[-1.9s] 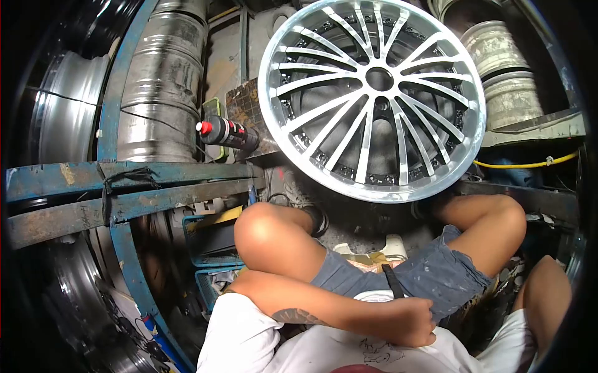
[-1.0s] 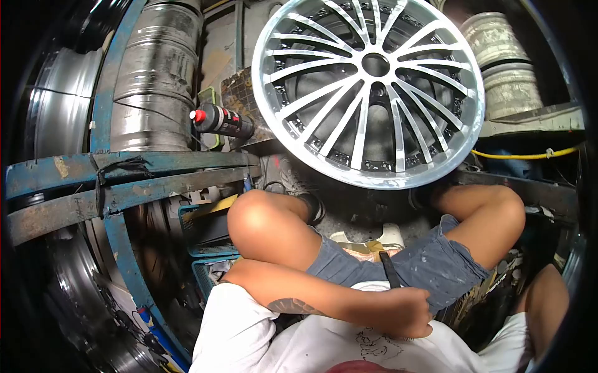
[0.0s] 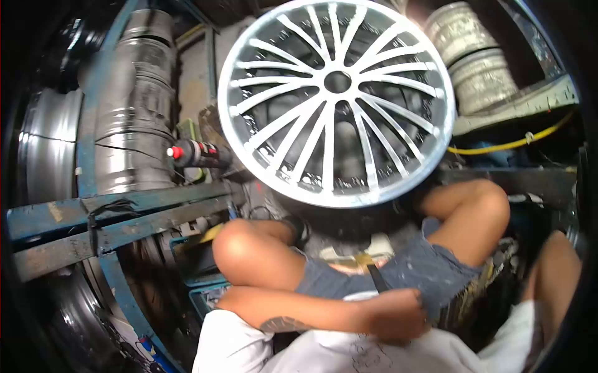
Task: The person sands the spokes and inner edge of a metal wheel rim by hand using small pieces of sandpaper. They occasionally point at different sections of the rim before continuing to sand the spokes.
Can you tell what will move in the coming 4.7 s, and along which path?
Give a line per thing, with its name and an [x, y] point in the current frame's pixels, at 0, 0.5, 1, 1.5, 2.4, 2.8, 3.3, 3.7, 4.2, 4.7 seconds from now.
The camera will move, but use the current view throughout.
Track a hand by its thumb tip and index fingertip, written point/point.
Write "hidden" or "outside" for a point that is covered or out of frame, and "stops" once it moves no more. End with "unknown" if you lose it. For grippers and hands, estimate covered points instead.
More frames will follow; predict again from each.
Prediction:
curled yellow sandpaper piece: hidden [339, 105] hidden hidden [288, 42] [289, 43] [282, 41] [284, 39] [284, 37] [296, 38]
left hand: [409, 333]/[411, 326] [356, 103]/[371, 90] [336, 26]/[337, 19] [341, 32]/[337, 20] [298, 40]/[303, 39] [296, 44]/[302, 40] [292, 39]/[298, 35] [294, 34]/[298, 30] [288, 35]/[297, 27] [304, 34]/[310, 27]
right hand: [495, 367]/outside [427, 167]/[418, 160] [430, 166]/[419, 162] [442, 162]/[428, 155] [413, 161]/[388, 147] [414, 157]/[388, 143] [414, 157]/[385, 141] [406, 136]/[391, 128] [400, 140]/[384, 136] [411, 145]/[368, 117]

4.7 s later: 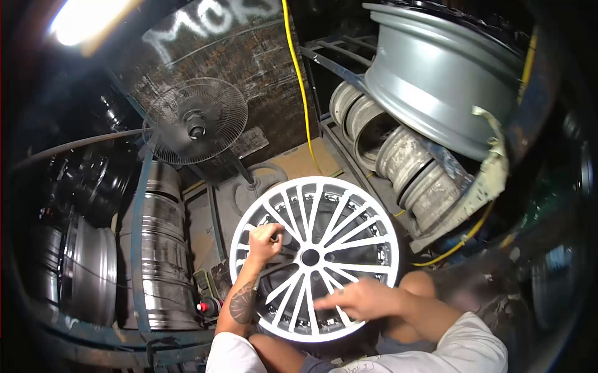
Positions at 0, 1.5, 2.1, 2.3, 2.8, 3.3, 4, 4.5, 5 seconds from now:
curled yellow sandpaper piece: [275, 238] outside outside outside [284, 336] [271, 280] [263, 270] [264, 277] [263, 277]
folded yellow and gray sandpaper piece: hidden [418, 356] [355, 346] [354, 348] [353, 299] [348, 235] [340, 259] [335, 241] [342, 238]
left hand: [280, 233]/[282, 229] outside outside outside [366, 363]/[369, 358] [274, 283]/[275, 268] [265, 271]/[265, 262] [265, 280]/[267, 265] [266, 280]/[268, 267]
right hand: [346, 307]/[314, 304] [407, 355]/[417, 356] [357, 353]/[360, 350] [358, 354]/[357, 350] [353, 359]/[352, 354] [349, 248]/[356, 243] [333, 265]/[337, 262] [328, 246]/[329, 247] [336, 241]/[337, 243]

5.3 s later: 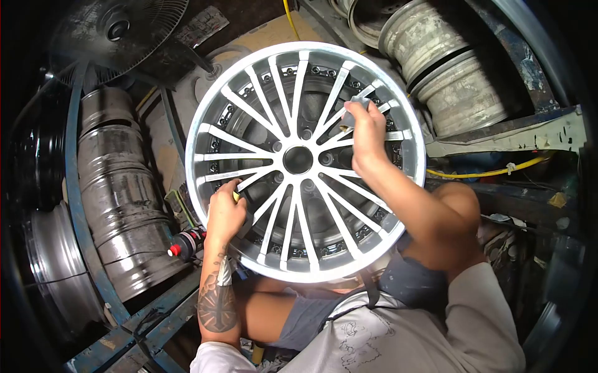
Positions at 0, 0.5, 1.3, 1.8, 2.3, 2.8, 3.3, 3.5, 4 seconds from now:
silver multi-spoke wheel rim: [301, 160] [308, 170] [278, 200] stops
curled yellow sandpaper piece: [236, 196] [276, 231] [388, 314] [352, 288] hidden hidden hidden hidden hidden
folded yellow and gray sandpaper piece: [359, 104] [244, 105] hidden hidden hidden hidden hidden hidden [341, 218]
left hand: [241, 200]/[238, 183] [353, 248]/[337, 234] [368, 327]/[378, 327] [345, 308]/[362, 304] [367, 312]/[363, 291] [379, 316]/[371, 305] [378, 321]/[372, 312] [381, 323]/[376, 313] [331, 322]/[338, 306]
right hand: [348, 102]/[348, 105] [242, 111]/[244, 114] [268, 251]/[254, 238] [265, 265]/[260, 241] [265, 258]/[256, 241] [269, 250]/[265, 238] [275, 249]/[269, 241] [272, 249]/[261, 240] [330, 222]/[321, 209]

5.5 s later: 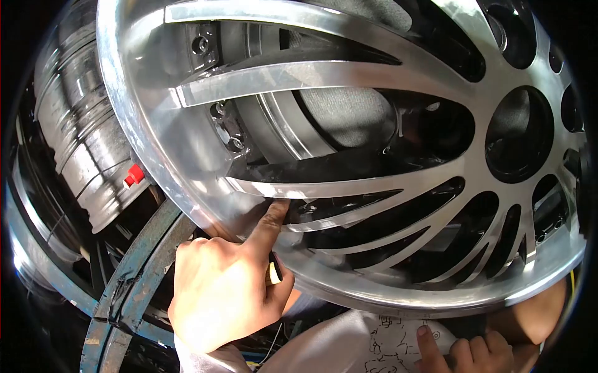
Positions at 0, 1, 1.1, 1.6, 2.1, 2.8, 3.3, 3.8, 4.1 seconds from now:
curled yellow sandpaper piece: [273, 272] hidden hidden hidden [313, 276] [318, 274] [328, 272] hidden hidden
left hand: [259, 266]/[275, 208] [304, 355]/[318, 325] [309, 356]/[321, 334] [311, 327]/[320, 308] [302, 278]/[273, 249] [312, 271]/[291, 247] [318, 268]/[288, 240] [396, 366]/[414, 353] outside/[423, 342]
right hand: [445, 362]/[425, 327] outside/[385, 348] outside/[389, 346] outside/[368, 344] outside/[375, 364] outside/[373, 365] outside/[363, 368] outside/[367, 372] [447, 370]/[450, 363]

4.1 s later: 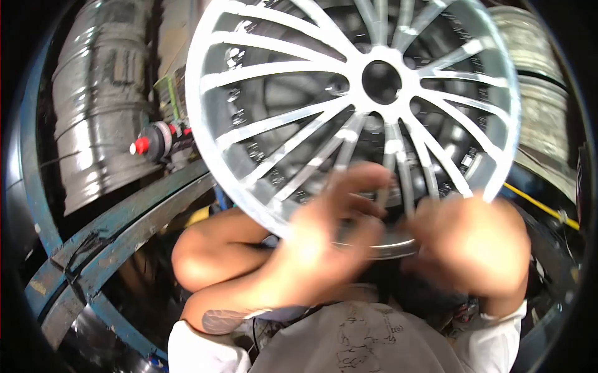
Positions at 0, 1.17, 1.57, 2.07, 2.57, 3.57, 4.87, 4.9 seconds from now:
silver multi-spoke wheel rim: [366, 98] [378, 92] [381, 96] [389, 113] [371, 101] [367, 92] stops
curled yellow sandpaper piece: hidden [245, 161] [251, 65] [319, 87] [230, 179] [234, 104] [298, 215] [298, 216]
folded yellow and gray sandpaper piece: hidden [466, 79] [466, 111] [460, 169] hidden hidden hidden hidden
left hand: [370, 225]/[371, 175] [235, 144]/[250, 130] [239, 46]/[239, 41] [320, 26]/[355, 16] [222, 155]/[270, 147] [233, 84]/[233, 80] [286, 221]/[294, 160] [288, 218]/[296, 161]
right hand: [427, 253]/[422, 235] [474, 96]/[471, 85] [459, 176]/[462, 166] [450, 173]/[445, 157] [459, 145]/[455, 117] [438, 166]/[450, 143] [357, 167]/[353, 150] [363, 165]/[357, 147]

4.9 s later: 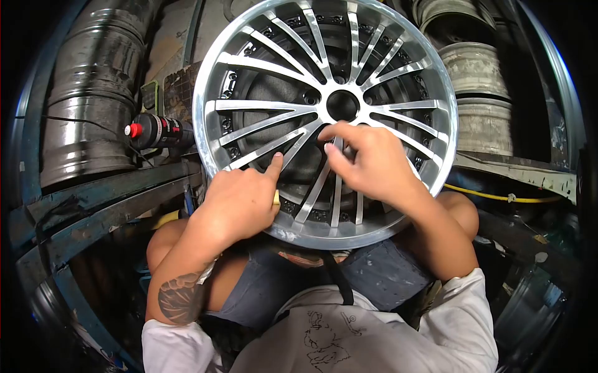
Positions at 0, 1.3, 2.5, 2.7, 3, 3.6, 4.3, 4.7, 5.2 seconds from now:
curled yellow sandpaper piece: [277, 198] [307, 148] [281, 193] [237, 147] [248, 155] [266, 167] [260, 129] [260, 131] [278, 122]
folded yellow and gray sandpaper piece: hidden [362, 171] [301, 149] [278, 144] [280, 151] [272, 145] [290, 143] [330, 137] [359, 161]
left hand: [268, 198]/[277, 152] [341, 165]/[335, 151] [263, 194]/[276, 152] [228, 156]/[237, 118] [234, 165]/[247, 130] [244, 172]/[256, 152] [270, 134]/[244, 134] [278, 146]/[245, 137] [292, 151]/[261, 131]
right hand: [332, 149]/[327, 138] [366, 169]/[333, 169] [319, 171]/[302, 150] [301, 158]/[281, 143] [306, 163]/[283, 153] [307, 158]/[276, 145] [312, 152]/[286, 137] [348, 157]/[336, 140] [364, 179]/[372, 167]

